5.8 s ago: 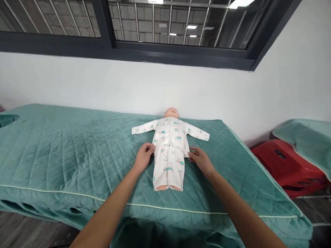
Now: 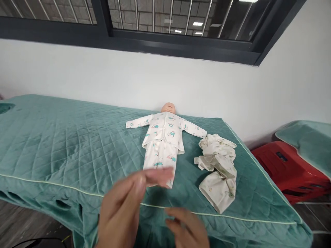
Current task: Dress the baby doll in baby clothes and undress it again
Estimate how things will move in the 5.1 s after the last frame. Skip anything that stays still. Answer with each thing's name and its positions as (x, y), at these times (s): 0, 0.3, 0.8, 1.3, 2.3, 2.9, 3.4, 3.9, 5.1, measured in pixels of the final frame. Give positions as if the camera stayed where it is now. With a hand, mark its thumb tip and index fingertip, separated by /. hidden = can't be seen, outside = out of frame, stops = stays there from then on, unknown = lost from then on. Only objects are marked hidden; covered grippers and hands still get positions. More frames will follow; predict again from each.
left hand: (136, 175)/(148, 164) (155, 114)/(159, 113) (165, 114)/(168, 112) (164, 114)/(168, 112) (164, 114)/(168, 112) (165, 114)/(169, 113) (164, 114)/(169, 114) (165, 114)/(169, 114) (165, 118)/(167, 119)

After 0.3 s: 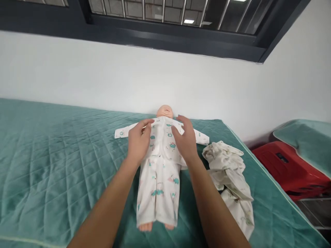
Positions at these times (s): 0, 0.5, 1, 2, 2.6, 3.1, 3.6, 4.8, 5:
left hand: (151, 124)/(155, 122) (162, 120)/(166, 118) (162, 121)/(166, 117) (162, 120)/(166, 118) (162, 121)/(167, 119) (162, 121)/(167, 121) (162, 121)/(166, 120) (163, 126)/(165, 128) (163, 126)/(165, 127)
right hand: (175, 128)/(175, 119) (166, 125)/(165, 120) (165, 125)/(165, 120) (165, 126)/(162, 121) (166, 125)/(166, 122) (166, 125)/(166, 121) (166, 125)/(168, 119) (165, 135)/(161, 129) (166, 134)/(163, 129)

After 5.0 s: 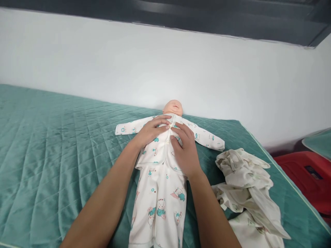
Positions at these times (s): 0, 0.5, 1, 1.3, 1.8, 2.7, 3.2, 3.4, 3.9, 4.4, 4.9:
left hand: (170, 126)/(172, 127) (171, 126)/(172, 127) (172, 129)/(170, 128) (172, 129)/(173, 129) (167, 133)/(167, 138) (165, 143)/(165, 146) (164, 143)/(163, 145) (166, 140)/(164, 144) (168, 140)/(167, 144) (166, 142)/(167, 145) (165, 142)/(166, 145)
right hand: (173, 136)/(170, 129) (175, 135)/(170, 127) (176, 135)/(170, 130) (180, 134)/(176, 130) (185, 138)/(177, 140) (173, 140)/(169, 142) (168, 143)/(168, 144) stops

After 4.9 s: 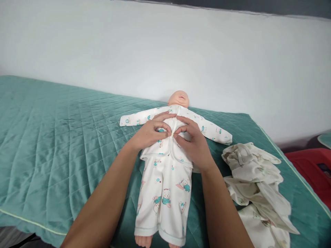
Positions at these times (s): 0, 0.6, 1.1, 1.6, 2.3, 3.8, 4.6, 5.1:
baby doll: (169, 149) (169, 149) (169, 149) (169, 149) (169, 149) (169, 149) (169, 149) (171, 142)
white baby shirt with teal print: (172, 135) (172, 135) (172, 135) (172, 135) (172, 135) (198, 132) (202, 135) (148, 136)
left hand: (170, 134)/(171, 137) (170, 134)/(171, 137) (170, 134)/(170, 137) (173, 134)/(173, 136) (176, 136)/(172, 135) (157, 113)/(158, 107) (149, 111)/(155, 106) (147, 112)/(151, 108)
right hand: (175, 134)/(175, 135) (174, 136)/(175, 137) (175, 135)/(176, 137) (177, 133)/(176, 139) (173, 133)/(173, 136) (196, 121)/(197, 113) (198, 115)/(202, 109) (155, 117)/(155, 112)

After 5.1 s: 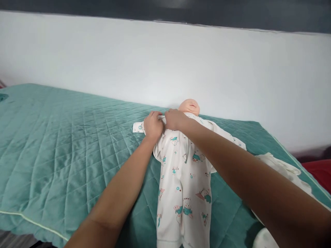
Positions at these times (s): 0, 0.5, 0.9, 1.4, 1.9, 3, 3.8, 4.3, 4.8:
baby doll: (186, 150) (186, 149) (197, 152) (196, 151) (190, 150) (184, 148) (177, 146) (171, 143) (172, 140)
white baby shirt with teal print: (159, 143) (160, 145) (164, 144) (165, 144) (220, 149) (219, 152) (221, 149) (218, 147) (226, 148)
left hand: (158, 120)/(162, 115) (157, 119)/(160, 117) (151, 124)/(158, 120) (153, 124)/(156, 119) (158, 123)/(159, 115) (216, 133)/(216, 131) (210, 127)/(210, 125) (200, 121)/(205, 115) (213, 131)/(213, 123)
right hand: (167, 124)/(166, 120) (166, 127)/(165, 122) (179, 119)/(175, 115) (174, 122)/(171, 118) (209, 121)/(203, 115) (219, 130)/(215, 128) (223, 131)/(218, 131) (225, 129)/(220, 127) (239, 137)/(242, 125)

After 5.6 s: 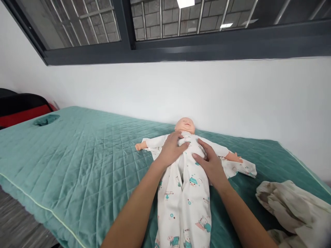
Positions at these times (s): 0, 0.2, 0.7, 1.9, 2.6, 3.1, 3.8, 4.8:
white baby pants with teal print: (184, 192) (183, 194) (182, 200) (183, 219) (189, 205) (189, 210) (188, 223) (185, 234)
left hand: (187, 142)/(184, 138) (187, 144)/(185, 139) (190, 146)/(185, 146) (169, 172)/(167, 171) (177, 157)/(176, 156) (173, 181)/(172, 187) (169, 183)/(168, 193) outside/(175, 214)
right hand: (192, 152)/(197, 140) (189, 157)/(197, 139) (189, 159)/(194, 143) (194, 173)/(197, 176) (205, 186)/(205, 169) (201, 182)/(202, 176) (202, 217)/(208, 225) outside/(197, 243)

